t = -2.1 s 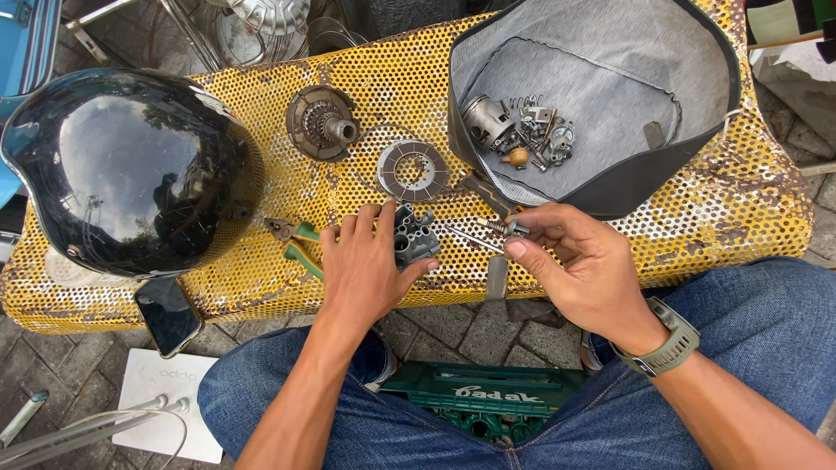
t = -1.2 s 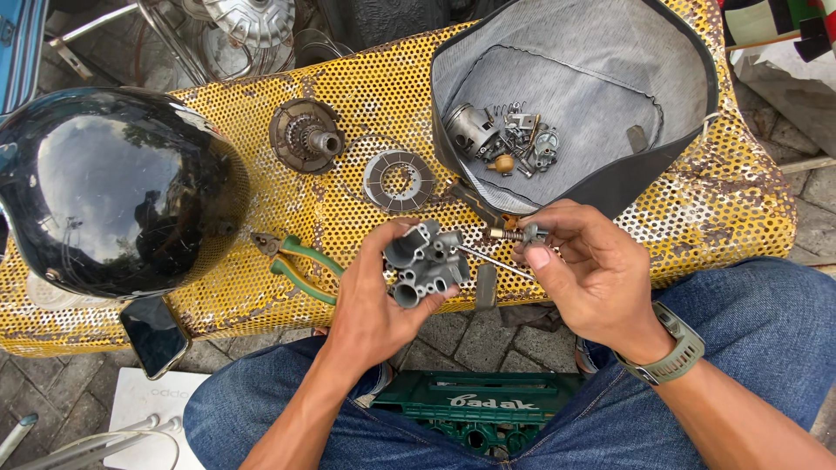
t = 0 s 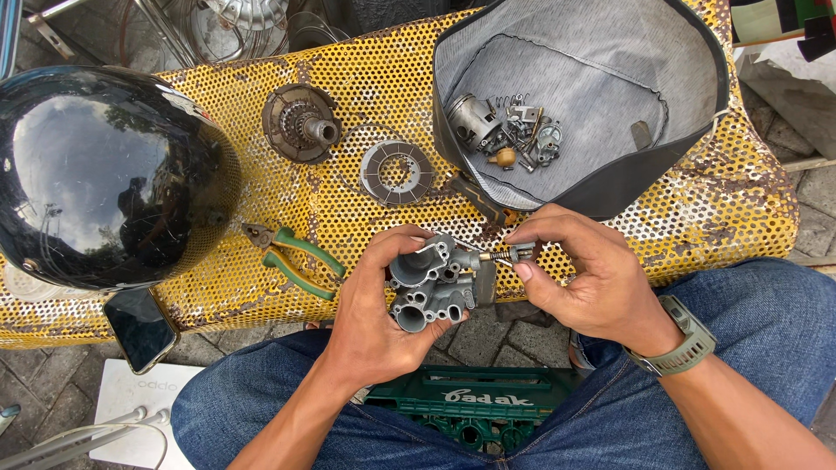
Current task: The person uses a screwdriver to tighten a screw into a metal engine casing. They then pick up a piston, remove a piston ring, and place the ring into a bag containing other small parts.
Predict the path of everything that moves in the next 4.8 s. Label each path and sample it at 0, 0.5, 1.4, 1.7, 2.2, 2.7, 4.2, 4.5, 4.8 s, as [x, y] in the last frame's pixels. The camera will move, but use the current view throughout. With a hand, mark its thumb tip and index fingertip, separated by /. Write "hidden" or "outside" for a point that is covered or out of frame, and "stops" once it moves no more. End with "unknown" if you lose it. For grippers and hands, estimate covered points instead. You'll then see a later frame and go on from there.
grey metal carburetor casing: [431, 282] [432, 282] [440, 285] [438, 282] [429, 281] [387, 241] [388, 253] [400, 258] [404, 260]
spring-loaded plunger with metal cap: [513, 253] [512, 253] [497, 265] [495, 269] [481, 269] [435, 212] [438, 230] [452, 239] [454, 241]
left hand: [460, 312]/[419, 248] [459, 314]/[421, 247] [469, 322]/[434, 241] [465, 315]/[441, 237] [456, 318]/[436, 239] [409, 268]/[379, 203] [409, 278]/[396, 211] [425, 287]/[409, 219] [427, 288]/[412, 221]
right hand: [519, 262]/[512, 238] [513, 265]/[509, 241] [507, 273]/[492, 251] [506, 269]/[491, 253] [491, 289]/[482, 256] [598, 160]/[588, 150] [488, 223]/[488, 207] [469, 230]/[475, 221] [468, 235]/[471, 228]

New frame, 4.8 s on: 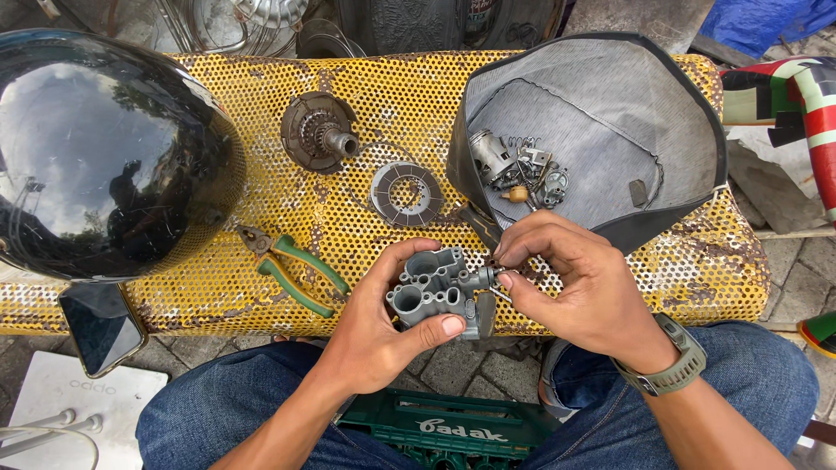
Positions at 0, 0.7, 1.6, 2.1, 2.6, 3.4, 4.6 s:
grey metal carburetor casing: [432, 290] [426, 293] [392, 267] [403, 285] [419, 291] [429, 308] [429, 308]
spring-loaded plunger with metal cap: [485, 277] [481, 274] [431, 237] [434, 264] [449, 274] hidden hidden
black and orange screwdriver handle: [479, 226] [479, 226] [479, 226] [475, 221] [474, 214] [472, 231] [482, 258]
steel screwdriver shaft: [500, 295] [500, 295] [500, 295] [500, 295] [500, 295] [484, 263] [327, 214]
left hand: [457, 322]/[439, 250] [455, 320]/[438, 248] [413, 289]/[379, 223] [417, 306]/[396, 238] [430, 311]/[410, 248] [473, 294]/[448, 243] [374, 227]/[373, 219]
right hand: [500, 274]/[506, 267] [496, 276]/[498, 267] [469, 278]/[460, 269] [479, 265]/[470, 250] [496, 245]/[490, 221] [482, 260]/[478, 228] [486, 285]/[476, 243]

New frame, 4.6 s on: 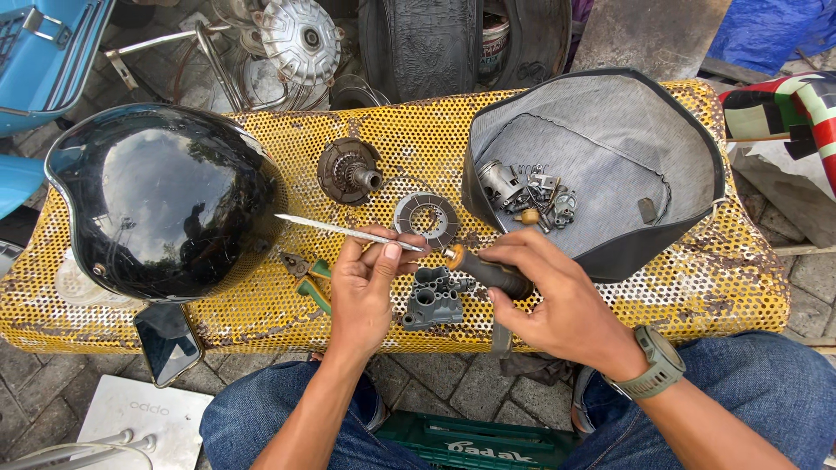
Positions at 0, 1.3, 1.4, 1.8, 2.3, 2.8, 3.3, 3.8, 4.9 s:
steel screwdriver shaft: [353, 232] [366, 240] [369, 239] [368, 239] [364, 241] [356, 248] [365, 252] stops
left hand: [393, 246]/[393, 240] [411, 256]/[410, 248] [412, 256]/[411, 249] [410, 257]/[408, 248] [412, 260]/[415, 252] [375, 239]/[415, 246] [390, 242]/[426, 240] [344, 237]/[355, 229] [345, 240]/[357, 237]
right hand: [491, 293]/[481, 256] [488, 296]/[474, 260] [488, 297]/[475, 263] [487, 298]/[473, 264] [489, 297]/[468, 265] [485, 292]/[470, 260] [503, 276]/[485, 249] [499, 275]/[479, 249] [482, 307]/[485, 271]

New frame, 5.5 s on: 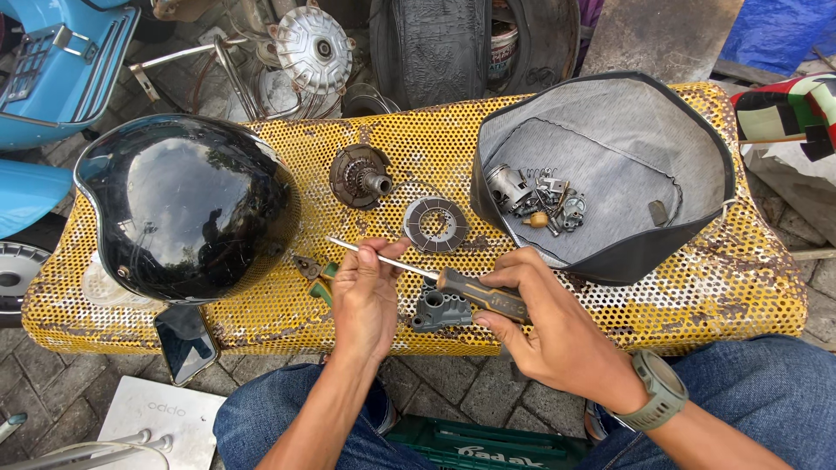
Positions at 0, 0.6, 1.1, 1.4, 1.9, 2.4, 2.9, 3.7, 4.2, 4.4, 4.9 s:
grey metal carburetor casing: [443, 308] [443, 308] [443, 308] [443, 308] [458, 301] [459, 301] [454, 296] [483, 320] [491, 329] stops
black and orange screwdriver handle: [485, 295] [570, 245] [722, 192] [756, 186] [734, 156] [705, 150] [711, 174] [772, 179] [760, 181] [755, 180] [746, 184]
steel screwdriver shaft: [383, 258] [442, 263] [549, 230] [573, 224] [564, 246] [559, 258] [546, 254] [585, 266] [571, 268] [569, 270] [565, 277]
left hand: [368, 250]/[383, 246] [426, 266]/[446, 256] [450, 276]/[435, 235] [481, 331]/[445, 242] [492, 320]/[461, 260] [481, 335]/[466, 264] [476, 321]/[459, 255] [512, 355]/[494, 265] [514, 362]/[505, 286] [519, 364]/[511, 292] [519, 368]/[513, 296]
right hand: [480, 321]/[483, 282] [526, 268]/[516, 228] [605, 223]/[622, 178] [621, 213]/[623, 182] [617, 213]/[605, 194] [602, 216]/[583, 224] [586, 229]/[574, 231] [614, 255]/[610, 244] [597, 260]/[591, 248] [596, 262]/[590, 250] [580, 269]/[586, 260]

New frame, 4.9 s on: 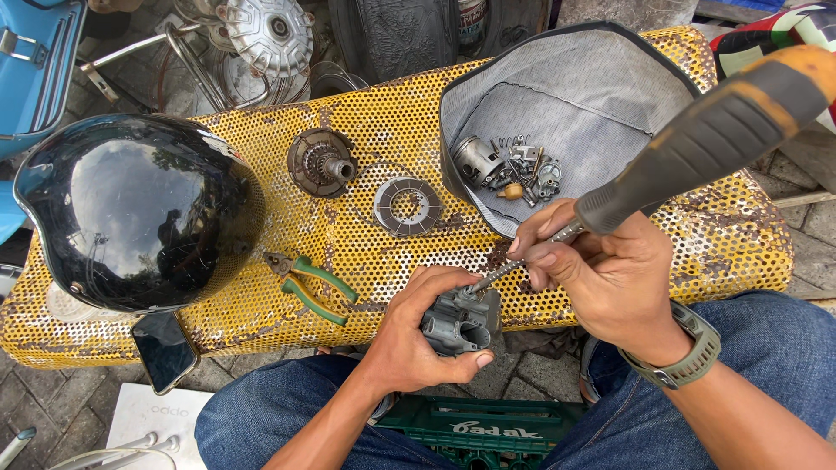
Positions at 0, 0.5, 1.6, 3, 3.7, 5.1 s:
black and orange screwdriver handle: [705, 141] [686, 116] [677, 120] [663, 121] [660, 127] [635, 112]
steel screwdriver shaft: [522, 258] [525, 246] [521, 246] [519, 244] stops
right hand: [537, 248]/[544, 237] [538, 238]/[528, 231] [529, 233]/[511, 245] [512, 241]/[496, 246] [509, 242]/[499, 246] [518, 235]/[519, 219]

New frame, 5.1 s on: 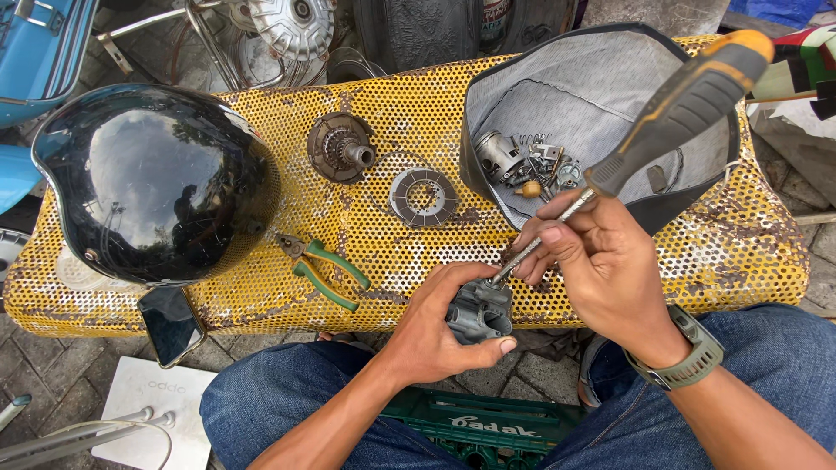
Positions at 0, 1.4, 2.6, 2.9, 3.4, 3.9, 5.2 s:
grey metal carburetor casing: [479, 311] [478, 309] [466, 370] [463, 370] [461, 368] [461, 371] [462, 363]
black and orange screwdriver handle: [679, 111] [689, 129] [574, 210] [564, 281] [569, 289] [537, 313] [568, 274]
steel screwdriver shaft: [542, 236] [538, 243] [482, 324] hidden hidden hidden [477, 329]
left hand: [508, 344]/[497, 273] [505, 342]/[493, 273] [500, 390]/[459, 331] [492, 388]/[461, 335] [493, 380]/[460, 336] stops
right hand: [546, 229]/[547, 214] [530, 228]/[525, 247] [490, 317]/[473, 312] [487, 344]/[466, 333] [485, 345]/[464, 331] [469, 348]/[459, 330] [508, 328]/[491, 290]

